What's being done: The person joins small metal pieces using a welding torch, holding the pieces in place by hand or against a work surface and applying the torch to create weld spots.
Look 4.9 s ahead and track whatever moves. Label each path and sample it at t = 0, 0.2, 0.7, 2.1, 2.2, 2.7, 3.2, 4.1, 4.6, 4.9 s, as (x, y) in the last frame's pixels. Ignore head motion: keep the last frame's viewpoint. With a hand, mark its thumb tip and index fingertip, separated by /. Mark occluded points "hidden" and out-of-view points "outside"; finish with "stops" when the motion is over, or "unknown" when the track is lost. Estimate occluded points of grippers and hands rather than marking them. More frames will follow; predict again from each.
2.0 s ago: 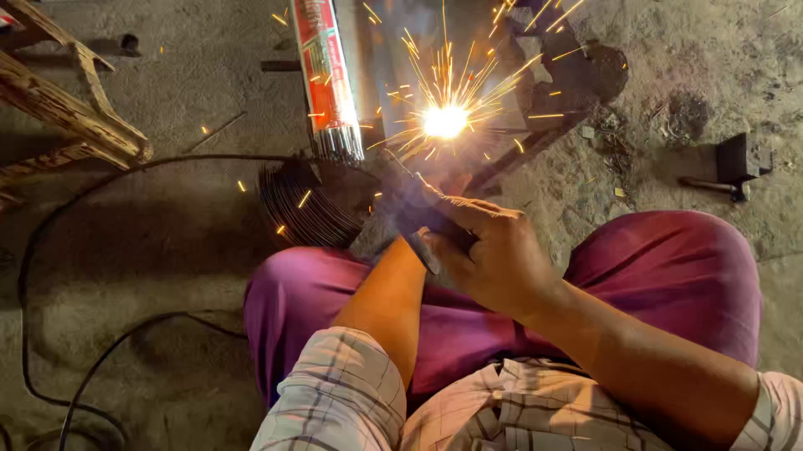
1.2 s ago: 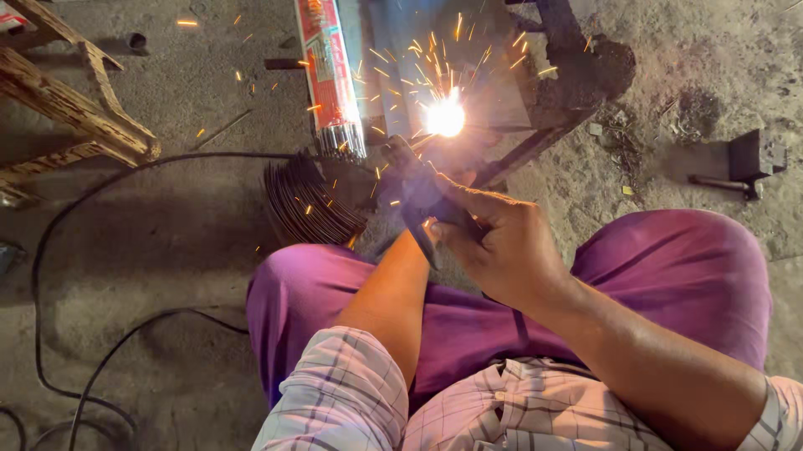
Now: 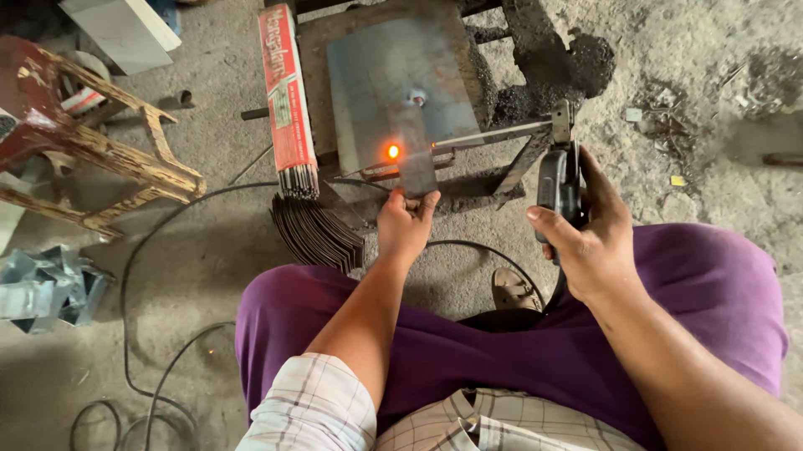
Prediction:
black welding electrode holder: (560, 182) (558, 181) (557, 177) (550, 167) (548, 167) (543, 169) (544, 167) (545, 164) (582, 154) (564, 147)
left hand: (437, 195)/(423, 203) (435, 193)/(418, 194) (439, 192)/(413, 202) (436, 191)/(416, 200) (436, 191)/(415, 199) (434, 190)/(403, 195) (436, 190)/(412, 189) (437, 186)/(411, 165) (435, 185)/(406, 182) (453, 226)/(441, 222)
right hand: (532, 213)/(573, 146) (533, 209)/(576, 146) (531, 206)/(567, 146) (524, 196)/(565, 138) (524, 198)/(564, 139) (519, 195)/(553, 138) (519, 194)/(547, 136) (522, 197)/(539, 133) (575, 160)/(575, 141) (549, 187)/(573, 117)

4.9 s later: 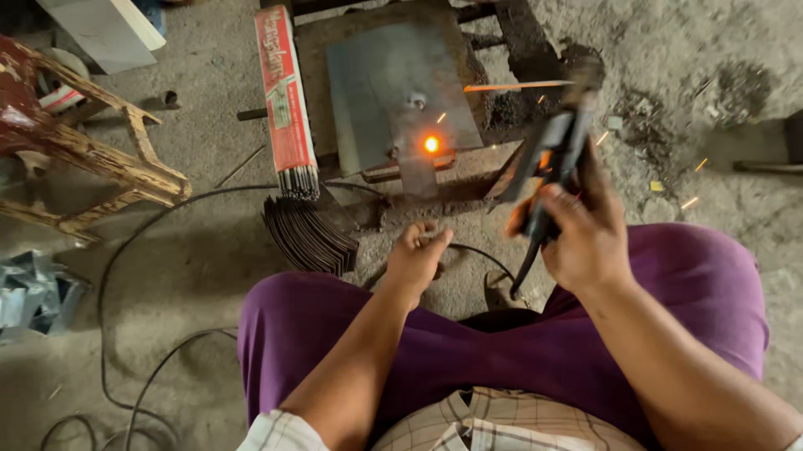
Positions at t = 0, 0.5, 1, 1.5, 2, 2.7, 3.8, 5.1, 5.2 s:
black welding electrode holder: (561, 157) (343, 187) (349, 166) (347, 159) (346, 156) (350, 157) (358, 182) (364, 175) (366, 175)
left hand: (447, 233)/(435, 229) (458, 216)/(460, 209) (478, 224)/(469, 190) (482, 223)/(464, 184) (482, 223)/(466, 184) (483, 222)/(468, 183) (489, 225)/(487, 211) (474, 216)/(475, 200) (475, 218)/(474, 200)
right hand: (547, 194)/(568, 129) (369, 227)/(353, 187) (375, 202)/(360, 164) (375, 198)/(360, 163) (373, 198)/(360, 163) (377, 198)/(363, 160) (383, 222)/(373, 186) (391, 214)/(380, 179) (392, 214)/(380, 178)

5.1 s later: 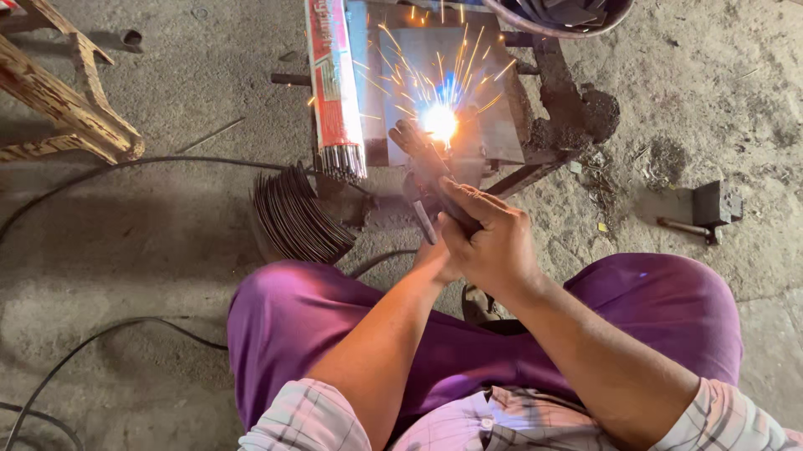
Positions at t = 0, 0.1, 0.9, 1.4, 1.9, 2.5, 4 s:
black welding electrode holder: (429, 173) (429, 173) (428, 172) (425, 171) (563, 177) (531, 179) (533, 177)
left hand: (485, 234)/(484, 220) (485, 236)/(484, 219) (481, 232)/(483, 222) (481, 245)/(477, 220) (455, 244)/(428, 210) (447, 241)/(421, 208) (438, 240)/(412, 206)
right hand: (447, 216)/(445, 180) (447, 216)/(445, 179) (446, 215)/(446, 177) (443, 216)/(445, 179) (565, 189)/(551, 160) (509, 200)/(530, 166) (511, 191)/(532, 158)

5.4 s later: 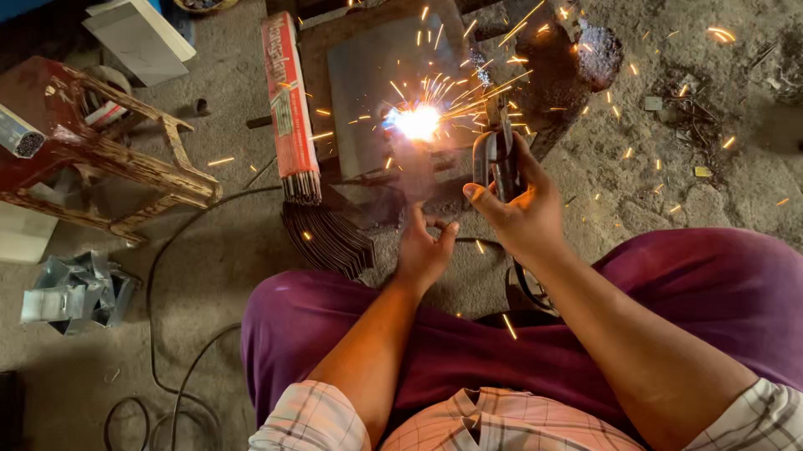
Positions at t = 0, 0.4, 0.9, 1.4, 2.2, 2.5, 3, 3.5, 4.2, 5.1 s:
black welding electrode holder: (499, 153) (500, 151) (553, 120) (536, 110) (528, 107) (460, 148) (466, 146) stops
steel plate with welded bracket: (400, 95) (400, 95) (401, 103) (424, 156) (425, 144) (425, 138) (429, 133) stops
left hand: (455, 227)/(425, 199) (453, 223)/(426, 196) (395, 201)/(430, 201) (340, 216)/(369, 227) (336, 214)/(341, 206) (341, 211)/(344, 203) (340, 217)/(346, 199) (345, 215)/(351, 205) (341, 216)/(351, 213) (343, 219)/(349, 196)
right hand: (470, 187)/(498, 131) (471, 187)/(497, 133) (523, 136)/(541, 109) (522, 135)/(538, 104) (529, 126)/(538, 98) (458, 179)/(489, 123) (467, 168)/(480, 131) (468, 172)/(475, 137) (469, 175)/(473, 152) (464, 176)/(475, 131)

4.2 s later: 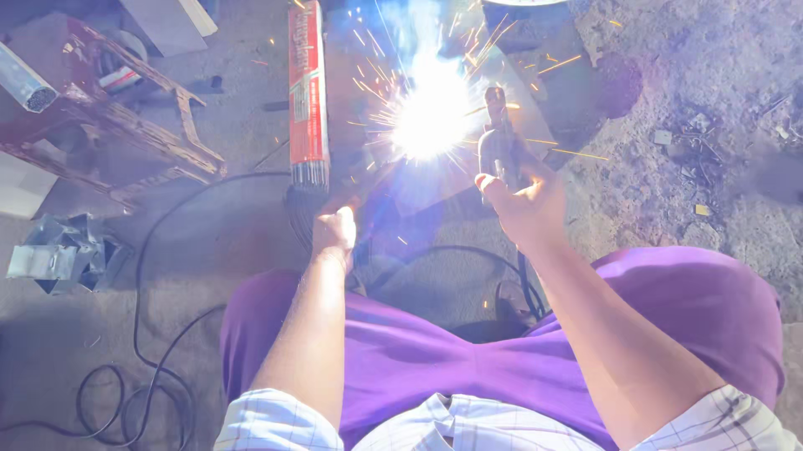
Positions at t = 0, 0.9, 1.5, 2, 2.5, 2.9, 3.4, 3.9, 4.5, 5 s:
black welding electrode holder: (498, 148) (497, 149) (497, 151) (662, 187) outside outside stops
steel plate with welded bracket: (452, 132) (452, 132) (453, 133) (453, 132) (483, 104) (801, 138) outside outside (704, 346) (674, 397)
left hand: (349, 206)/(359, 204) (351, 209)/(360, 187) (359, 202)/(359, 189) (358, 184)/(371, 186) (384, 124)/(393, 135) outside/(633, 28) outside (509, 95)/(500, 121) (358, 107)/(361, 117) (352, 115)/(356, 122)
right hand: (484, 179)/(490, 156) (479, 179)/(496, 135) (479, 188)/(512, 139) (667, 158)/(626, 160) outside/(758, 351) outside outside outside/(799, 361) (719, 354)/(689, 346) (578, 339)/(557, 335)

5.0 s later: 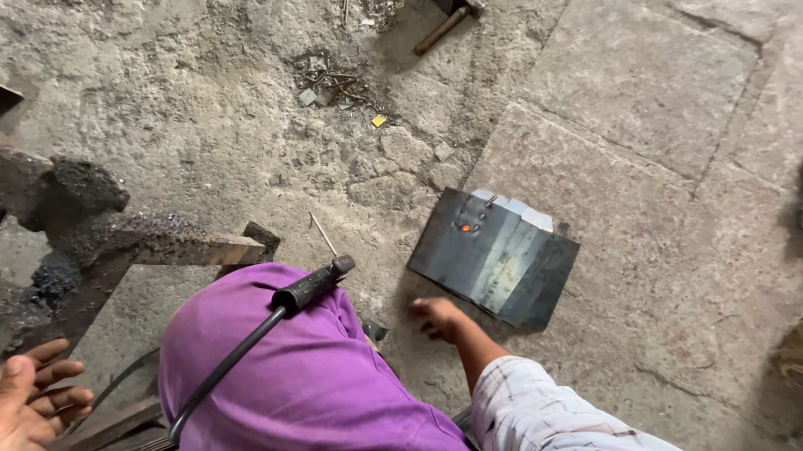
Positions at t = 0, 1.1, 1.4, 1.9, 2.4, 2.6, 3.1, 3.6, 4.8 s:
steel plate with rust streak: hidden hidden hidden (187, 433) outside outside outside (50, 301) (38, 306)
left hand: (25, 361)/(54, 348) (200, 448)/outside (215, 440)/outside (208, 445)/outside outside outside outside (90, 361)/(87, 325) (71, 195)/(58, 188)
right hand: (413, 290)/(403, 298) (165, 371)/(180, 367) (290, 401)/(283, 375) (273, 369)/(272, 351) (268, 375)/(265, 352) (260, 381)/(258, 355) (225, 412)/(213, 394) (257, 378)/(240, 360) (264, 372)/(251, 351)

